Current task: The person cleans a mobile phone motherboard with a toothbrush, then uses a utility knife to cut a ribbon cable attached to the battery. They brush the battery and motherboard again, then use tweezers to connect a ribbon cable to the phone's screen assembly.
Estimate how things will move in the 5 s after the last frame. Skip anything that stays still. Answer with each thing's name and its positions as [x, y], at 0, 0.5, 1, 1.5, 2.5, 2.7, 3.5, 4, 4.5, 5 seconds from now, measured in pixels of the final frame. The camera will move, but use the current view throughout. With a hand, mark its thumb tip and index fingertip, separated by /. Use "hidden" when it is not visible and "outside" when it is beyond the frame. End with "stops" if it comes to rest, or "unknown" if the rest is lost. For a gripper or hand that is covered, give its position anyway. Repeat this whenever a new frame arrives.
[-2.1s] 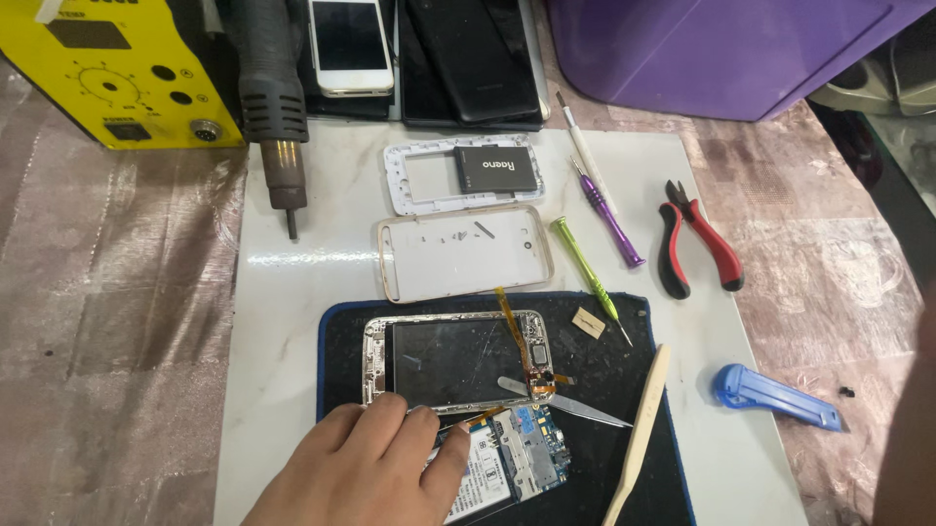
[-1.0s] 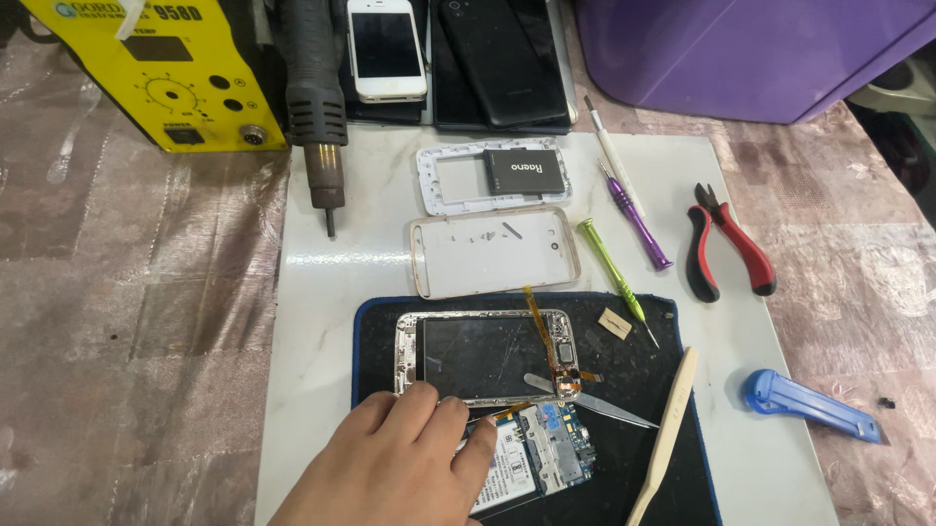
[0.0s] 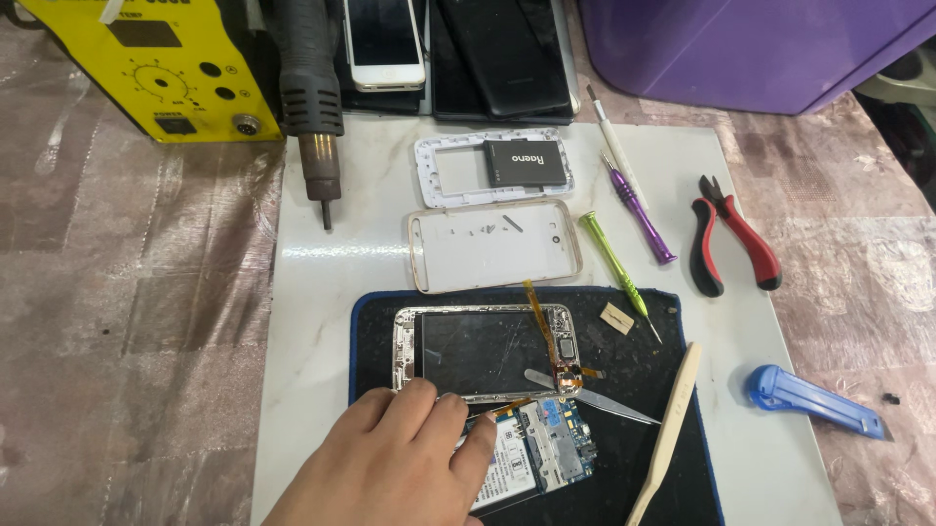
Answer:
cracked phone screen assembly: [484, 352] [484, 352] [484, 352] [484, 352] [503, 352] stops
phone motherboard with white battery: [521, 454] [522, 453] [524, 456] [529, 461] [548, 473] stops
left hand: [470, 477]/[477, 430] [471, 504]/[476, 427] outside/[481, 426] [490, 482]/[470, 448] [522, 487]/[477, 473] [522, 485]/[484, 470] [510, 487]/[488, 469] [514, 486]/[471, 474] [507, 485]/[482, 462] [504, 486]/[475, 470]
right hand: [903, 193]/[882, 204] [882, 208]/[871, 210] [624, 436]/[590, 396] [564, 444]/[515, 409] [585, 481]/[540, 422] [587, 484]/[538, 425] [592, 481]/[540, 431] [582, 475]/[534, 429] stops

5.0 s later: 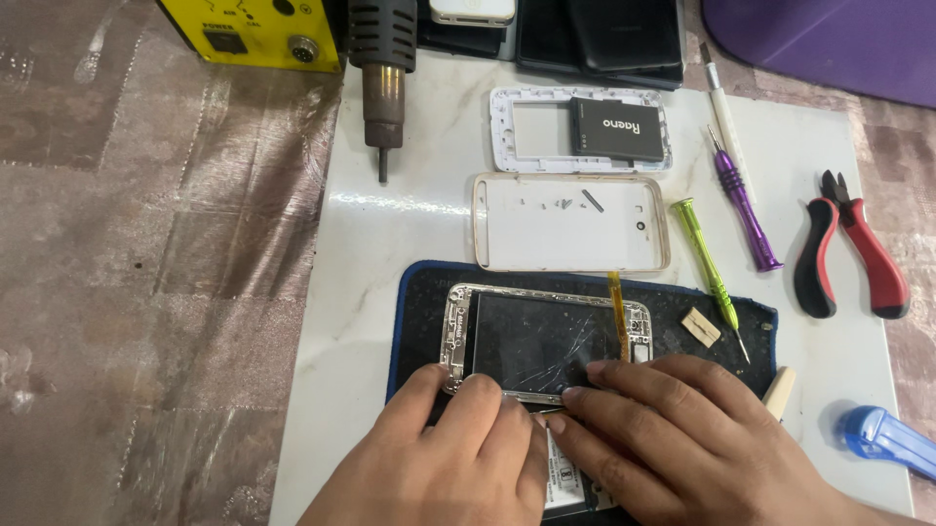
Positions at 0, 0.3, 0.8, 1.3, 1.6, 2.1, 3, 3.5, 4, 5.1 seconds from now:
left hand: [523, 475]/[494, 452] [525, 474]/[502, 452] [516, 483]/[489, 462] [528, 484]/[508, 455] [528, 478]/[508, 454] [534, 478]/[494, 467] [535, 494]/[502, 480] [536, 495]/[510, 481] [536, 497]/[501, 476] [531, 485]/[511, 462]
right hand: [607, 480]/[564, 423] [612, 480]/[571, 417] [607, 478]/[566, 426] [613, 476]/[573, 421] [617, 467]/[579, 419] [620, 460]/[582, 418] [619, 462]/[580, 424] [621, 470]/[575, 426] stops

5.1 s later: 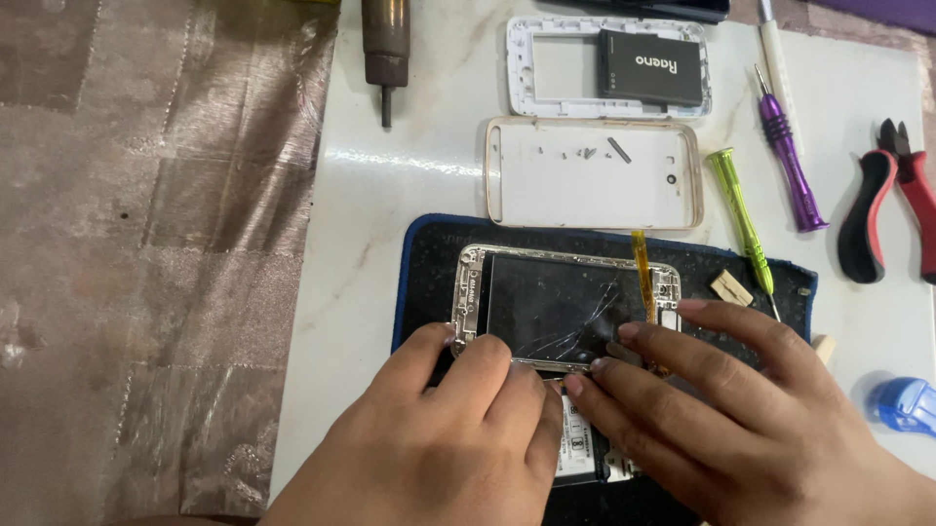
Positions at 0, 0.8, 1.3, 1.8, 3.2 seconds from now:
cracked phone screen assembly: [566, 310] [545, 311] [567, 306] [564, 297] [567, 293]
phone motherboard with white battery: [578, 438] [562, 430] stops
left hand: [537, 448]/[517, 425] [510, 442]/[505, 408] [525, 372]/[570, 313] [508, 337]/[557, 264] [545, 361]/[556, 266]
right hand: [629, 441]/[585, 396] [659, 326]/[675, 254] [672, 303]/[672, 234] [699, 288]/[724, 220] [623, 494]/[594, 388]

